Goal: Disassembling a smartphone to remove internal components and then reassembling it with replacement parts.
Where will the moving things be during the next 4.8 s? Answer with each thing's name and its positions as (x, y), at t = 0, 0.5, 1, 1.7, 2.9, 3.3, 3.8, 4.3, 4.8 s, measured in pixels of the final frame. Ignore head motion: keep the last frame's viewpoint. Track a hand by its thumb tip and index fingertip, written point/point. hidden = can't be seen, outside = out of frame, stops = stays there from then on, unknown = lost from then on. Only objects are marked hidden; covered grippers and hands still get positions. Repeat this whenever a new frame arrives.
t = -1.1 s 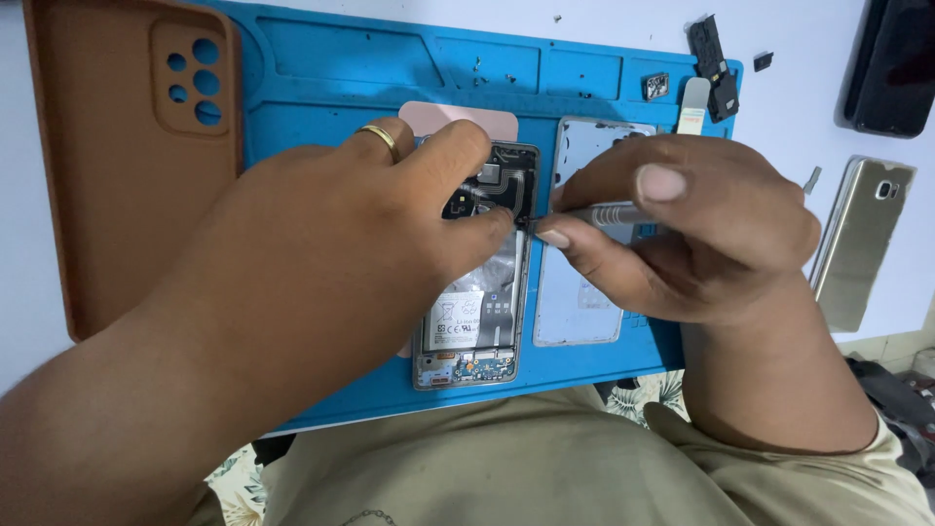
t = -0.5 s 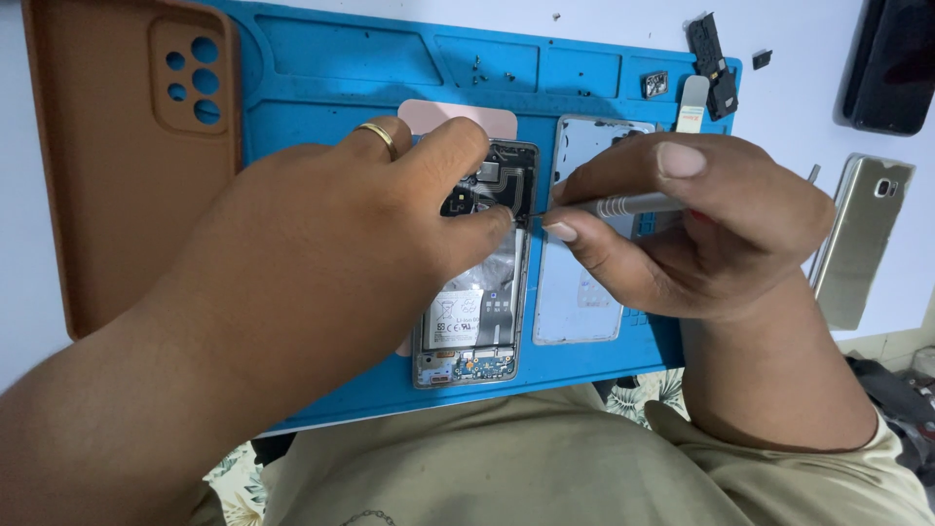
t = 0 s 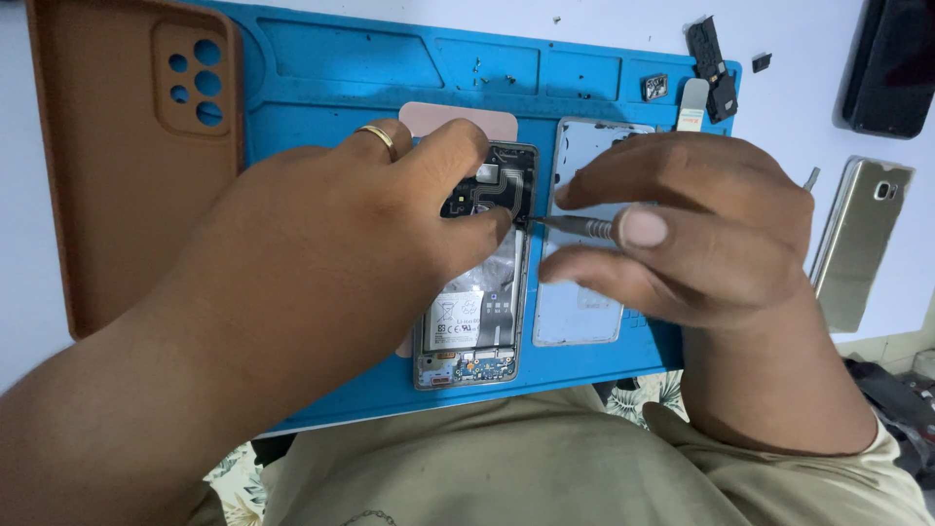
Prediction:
silver precision screwdriver with red cap: (608, 229) (593, 228) (586, 223) (577, 210) (567, 210) (799, 58) (764, 24) (697, 72) (678, 66)
left hand: (403, 269)/(460, 237) (389, 259)/(455, 239) (392, 293)/(475, 222) (435, 263)/(482, 225) (412, 253)/(471, 232) (395, 256)/(478, 219) (406, 274)/(482, 212) (405, 259)/(484, 217) (417, 272)/(489, 218)
right hand: (559, 265)/(633, 210) (578, 260)/(613, 223) (605, 241)/(613, 217) (586, 242)/(604, 217) (584, 234)/(579, 204) (803, 29)/(820, 24) (743, 42)/(787, 112) (681, 85)/(709, 99) (682, 90)/(713, 87)

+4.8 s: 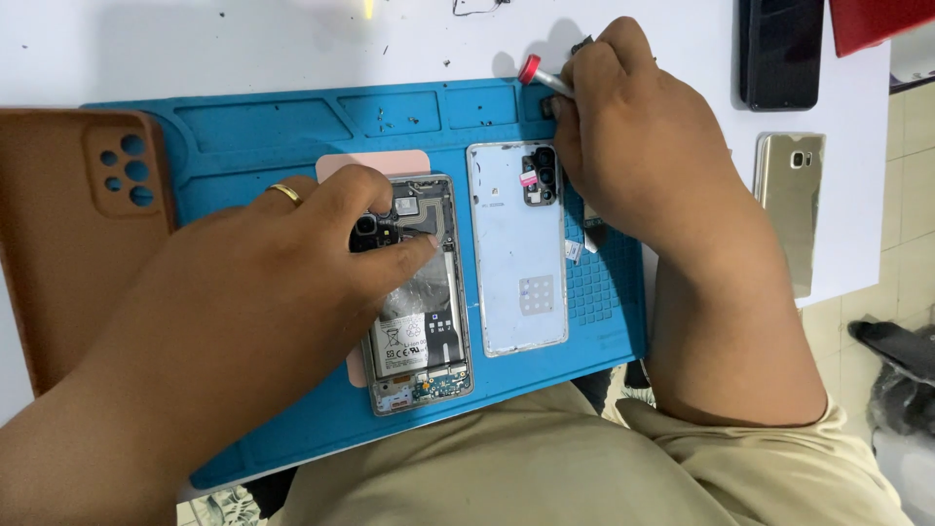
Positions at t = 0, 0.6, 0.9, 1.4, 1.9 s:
silver precision screwdriver with red cap: (558, 85) (559, 70) (547, 78) (562, 107) (551, 148)
left hand: (353, 304)/(411, 245) (356, 302)/(408, 241) (355, 293)/(405, 250) (360, 287)/(396, 252) (352, 285)/(403, 248)
right hand: (568, 104)/(592, 98) (581, 100)/(586, 96) (567, 100)/(580, 85) (540, 117)/(566, 118) (551, 156)/(533, 160)

